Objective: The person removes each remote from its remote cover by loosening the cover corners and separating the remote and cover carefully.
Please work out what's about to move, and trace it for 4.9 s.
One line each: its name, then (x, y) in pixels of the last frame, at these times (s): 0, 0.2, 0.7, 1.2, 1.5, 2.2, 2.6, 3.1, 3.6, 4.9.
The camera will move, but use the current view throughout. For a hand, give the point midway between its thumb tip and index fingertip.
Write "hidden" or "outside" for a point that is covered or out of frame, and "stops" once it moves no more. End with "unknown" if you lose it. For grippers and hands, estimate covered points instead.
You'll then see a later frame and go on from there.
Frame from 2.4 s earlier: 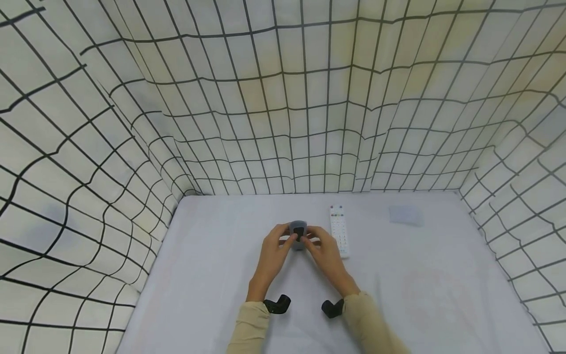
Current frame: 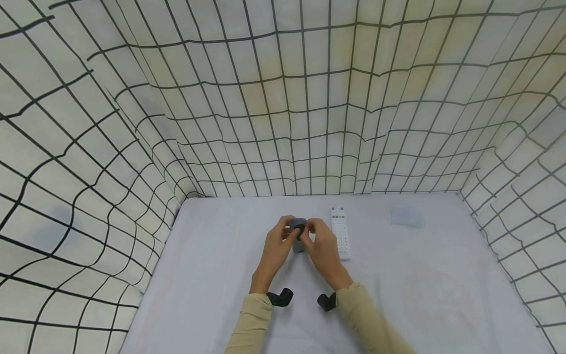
translucent remote cover: (299, 234) (299, 235) (301, 237) (302, 243) (302, 244) (303, 244) stops
left hand: (289, 224) (290, 225) (291, 227) (290, 228) (292, 228) (295, 226) (295, 228) (294, 231) (295, 231) (299, 234)

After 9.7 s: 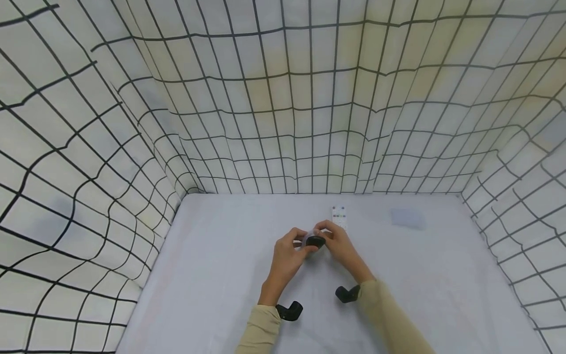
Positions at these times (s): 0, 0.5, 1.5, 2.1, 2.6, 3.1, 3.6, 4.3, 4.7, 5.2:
black remote control: (312, 244) (309, 242) (305, 242) stops
left hand: (302, 241) (300, 238) (294, 234) (284, 232) (284, 232) (283, 232) (282, 232) (283, 233) stops

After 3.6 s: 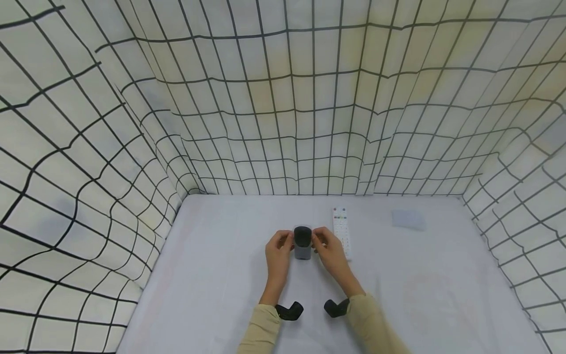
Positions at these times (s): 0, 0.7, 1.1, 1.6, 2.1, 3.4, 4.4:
left hand: (284, 233) (284, 234) (285, 236) (284, 238) (283, 239) (283, 244) (283, 249)
right hand: (300, 234) (300, 236) (300, 237) (300, 238) (300, 239) (301, 245) (301, 249)

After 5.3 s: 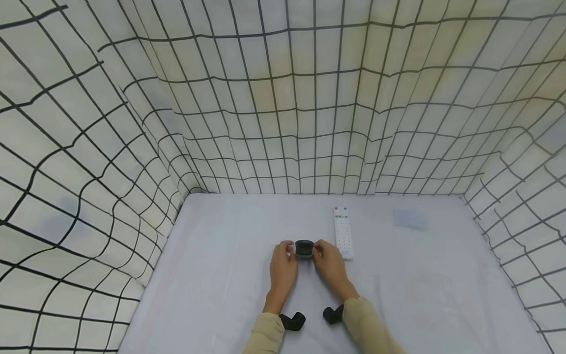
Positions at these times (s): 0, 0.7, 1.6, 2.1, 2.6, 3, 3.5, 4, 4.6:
black remote control: (304, 250) (304, 253) (309, 259) (310, 264) (310, 266) (307, 265) (307, 267) stops
translucent remote cover: (304, 257) (303, 246) (304, 244) (303, 242) (305, 240) (310, 237) (317, 240) (319, 244) (319, 248)
left hand: (282, 247) (296, 252) (299, 258) (299, 261) (298, 262) (289, 256) (284, 250) (290, 253) (295, 260)
right hand: (302, 249) (301, 249) (302, 246) (301, 245) (302, 240) (307, 236) (311, 238) (313, 241) (311, 246)

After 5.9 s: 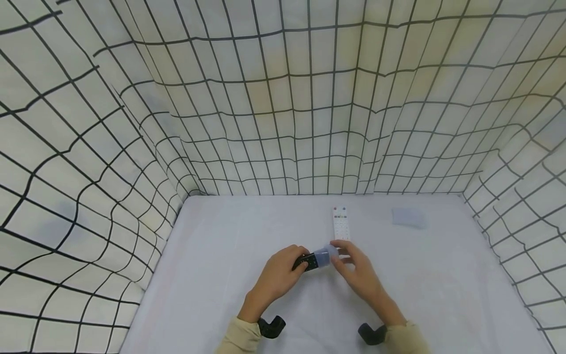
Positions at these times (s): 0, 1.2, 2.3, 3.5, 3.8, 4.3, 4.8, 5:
right hand: (319, 249) (325, 251) (327, 248) (330, 254) stops

